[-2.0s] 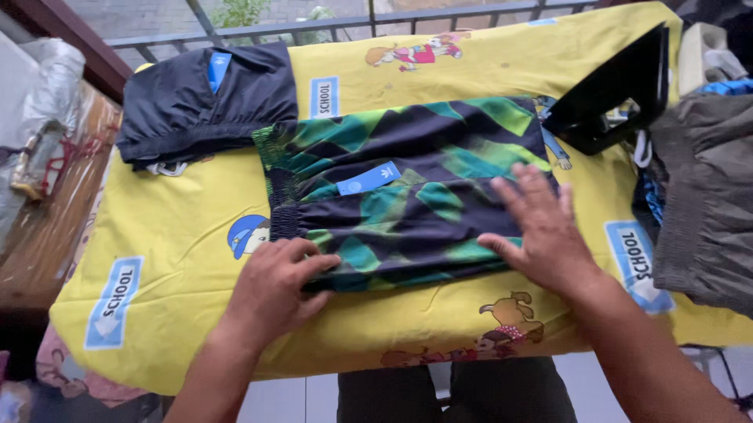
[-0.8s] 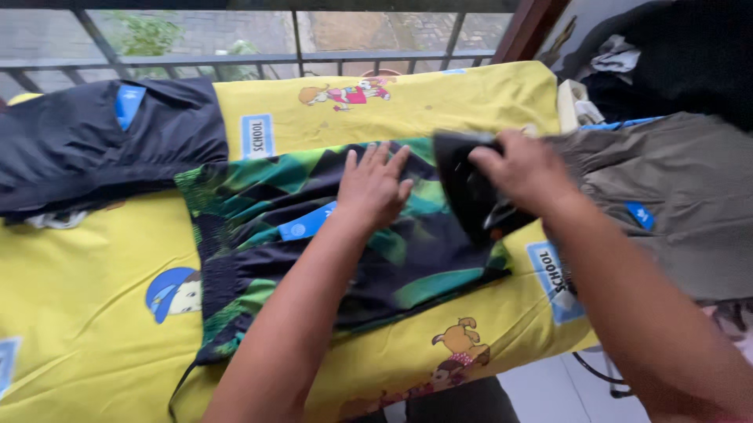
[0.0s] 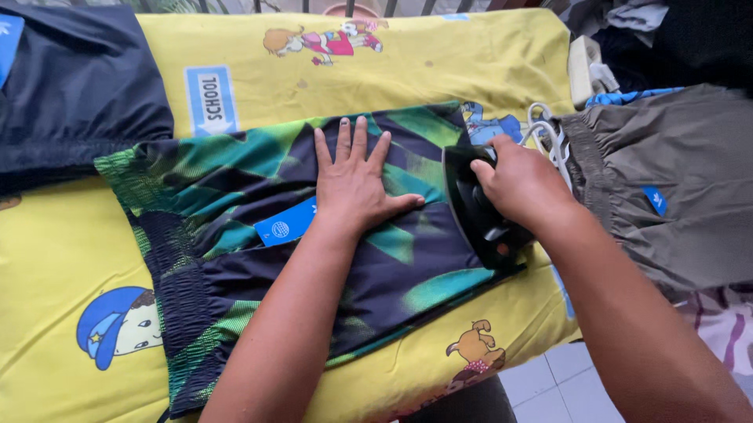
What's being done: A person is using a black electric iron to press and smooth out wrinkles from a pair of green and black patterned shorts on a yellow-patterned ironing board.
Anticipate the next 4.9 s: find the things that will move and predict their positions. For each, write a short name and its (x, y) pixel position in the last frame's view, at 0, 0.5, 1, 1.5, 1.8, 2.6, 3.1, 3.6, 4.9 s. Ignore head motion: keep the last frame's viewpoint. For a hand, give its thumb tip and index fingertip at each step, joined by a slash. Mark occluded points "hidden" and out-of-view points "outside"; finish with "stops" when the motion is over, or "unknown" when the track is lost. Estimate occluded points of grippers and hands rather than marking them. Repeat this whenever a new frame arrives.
black electric iron: (485, 206) (464, 206) (454, 150) (471, 198) (489, 242) (454, 211) (441, 257) (425, 236) (370, 305)
left hand: (422, 201)/(387, 136) (424, 202)/(387, 137) (424, 202)/(386, 133) (424, 201)/(386, 134) (423, 202)/(387, 137) (410, 261)/(375, 178) (411, 273)/(371, 177) (412, 259)/(367, 176) (371, 207)/(360, 168)
right hand: (476, 161)/(492, 146) (458, 168)/(470, 149) (448, 111)/(463, 103) (459, 149)/(475, 137) (479, 200)/(492, 185) (431, 162)/(450, 150) (433, 221)/(440, 196) (410, 191)/(419, 173) (387, 320)/(364, 280)

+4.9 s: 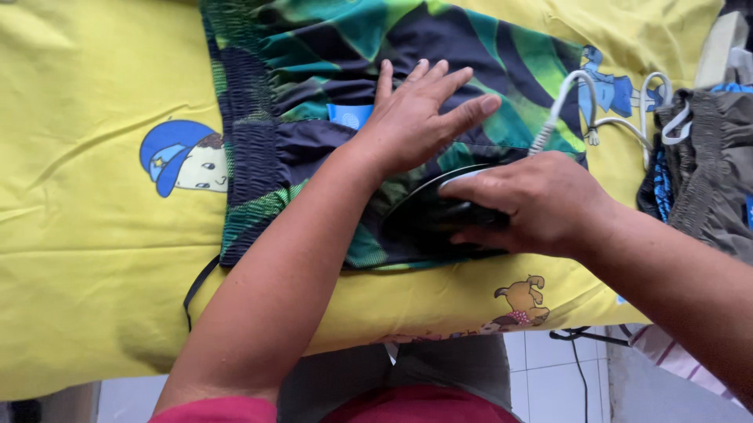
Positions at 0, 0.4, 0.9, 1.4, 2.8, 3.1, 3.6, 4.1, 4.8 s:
black electric iron: (456, 211) (491, 175) (472, 89) (453, 70) (347, 48) (344, 34) (317, 38) (283, 33) (264, 31)
green and black patterned shorts: (388, 129) (388, 129) (388, 129) (388, 129) (423, 143) (419, 145) (411, 145) stops
left hand: (493, 105)/(472, 71) (399, 69)/(393, 24) (406, 91)/(379, 10) (357, 20)/outside outside (246, 26)/outside (246, 92)/(175, 36) (243, 103)/(170, 40) (218, 108)/(161, 39)
right hand: (458, 237)/(446, 190) (474, 164)/(496, 125) (452, 62)/(480, 38) (440, 54)/(447, 8) (332, 47)/outside (322, 31)/outside (291, 29)/outside (268, 34)/outside (215, 22)/outside

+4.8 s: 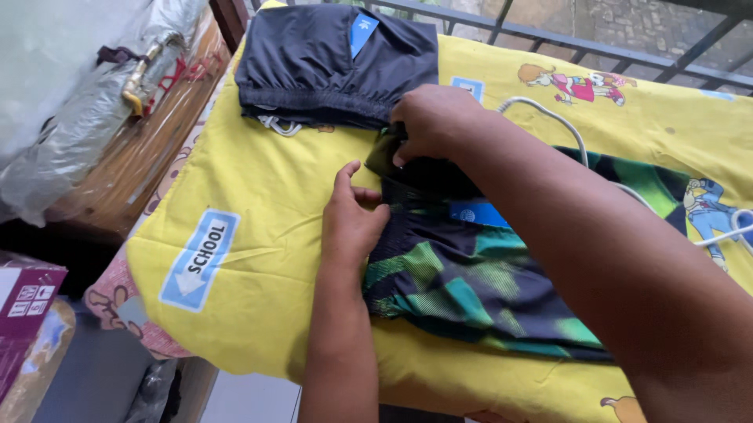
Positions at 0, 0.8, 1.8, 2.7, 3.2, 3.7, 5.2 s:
black electric iron: (424, 165) (426, 269) (485, 318) (564, 294) (609, 287) (695, 321) outside
green and black patterned shorts: (518, 253) (530, 247) (530, 247) (530, 247) (530, 247) (530, 247) (509, 238)
left hand: (383, 208)/(359, 165) (359, 193)/(356, 159) (404, 213)/(416, 181) (511, 322)/(478, 244) (563, 311)/(559, 234) (559, 327)/(548, 243) (504, 185)/(506, 187)
right hand: (397, 160)/(399, 131) (403, 233)/(433, 221) (464, 328)/(470, 300) (542, 280)/(566, 258) (605, 269)/(634, 255) (689, 286)/(721, 278) outside

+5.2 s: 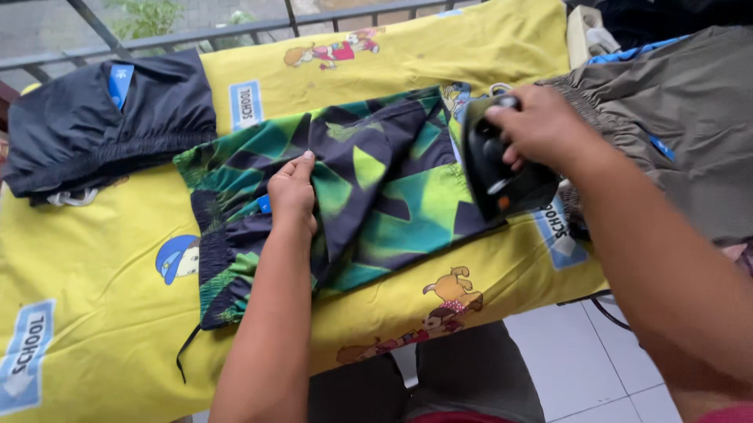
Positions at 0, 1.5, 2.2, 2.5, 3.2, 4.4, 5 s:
black electric iron: (504, 159) (409, 188) (362, 256) (329, 268) (300, 282) (434, 230) (441, 144)
left hand: (308, 158)/(313, 159) (395, 257)/(365, 215) (308, 346)/(273, 307) (303, 345)/(268, 303) (206, 287)/(220, 272) (381, 223)/(388, 185) (431, 242)/(416, 196)
right hand: (492, 110)/(499, 108) (381, 185)/(381, 156) (358, 266)/(344, 236) (317, 278)/(304, 247) (300, 292)/(281, 261) (409, 214)/(420, 185) (414, 114)/(446, 101)

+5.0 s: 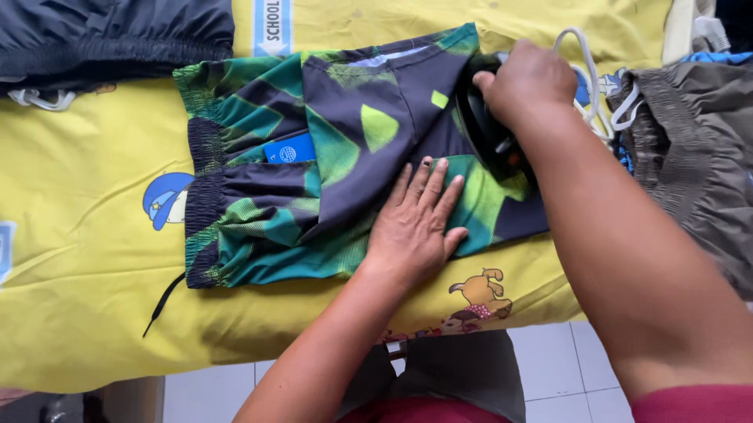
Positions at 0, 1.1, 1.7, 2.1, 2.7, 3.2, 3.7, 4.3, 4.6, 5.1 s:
black electric iron: (497, 120) (486, 142) (487, 147) (437, 127) (410, 117) (356, 104) (302, 89) (275, 80) (332, 90) (489, 104)
green and black patterned shorts: (353, 165) (380, 163) (370, 165) (369, 179) (360, 178) stops
left hand: (467, 233)/(462, 178) (341, 101)/(336, 93) (352, 121)/(296, 87) (380, 197)/(371, 148) (280, 116)/(256, 81) (285, 133)/(232, 67) (234, 108)/(181, 60) (253, 92)/(211, 39) (309, 120)/(271, 74) (317, 127)/(278, 84)
right hand: (475, 76)/(516, 69) (467, 110)/(485, 101) (453, 141)/(454, 116) (415, 116)/(427, 96) (395, 113)/(401, 84) (339, 103)/(344, 73) (281, 86)/(290, 62) (243, 68)/(266, 48) (302, 79)/(318, 57) (465, 84)/(488, 68)

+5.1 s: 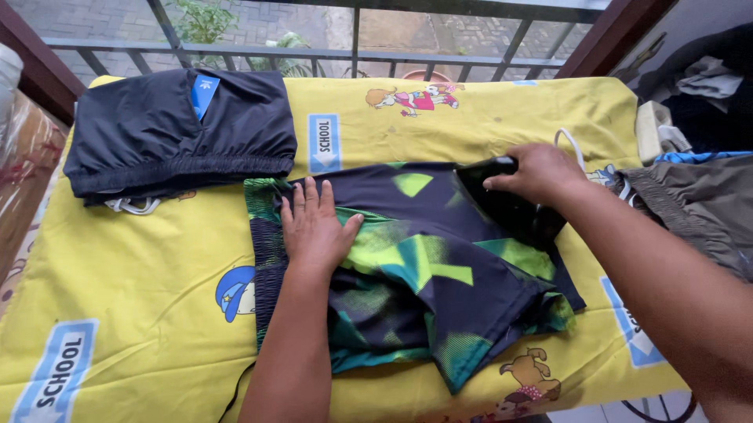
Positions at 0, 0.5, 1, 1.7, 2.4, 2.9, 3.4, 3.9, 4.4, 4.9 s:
black electric iron: (508, 200) (504, 188) (554, 178) (577, 177) (577, 177) (577, 177) (577, 177) (577, 177) (577, 177) (562, 178)
green and black patterned shorts: (406, 264) (406, 264) (406, 264) (405, 264) (409, 262) (404, 199) (446, 179) (435, 250) stops
left hand: (360, 220)/(325, 185) (359, 220)/(325, 185) (360, 213)/(326, 183) (305, 204)/(315, 168) (308, 200)/(305, 178) (289, 112)/(280, 101) (320, 235)/(329, 248) (299, 357)/(322, 342) (475, 327)/(454, 259) (501, 308)/(476, 247)
right hand: (488, 184)/(504, 171) (487, 165)/(511, 155) (541, 156)/(575, 116) (517, 219)/(519, 210) (500, 180)/(491, 169) (552, 119)/(538, 103) (592, 214)/(576, 219) (572, 296)/(554, 289) (510, 296)/(517, 249) (568, 166)/(578, 151)

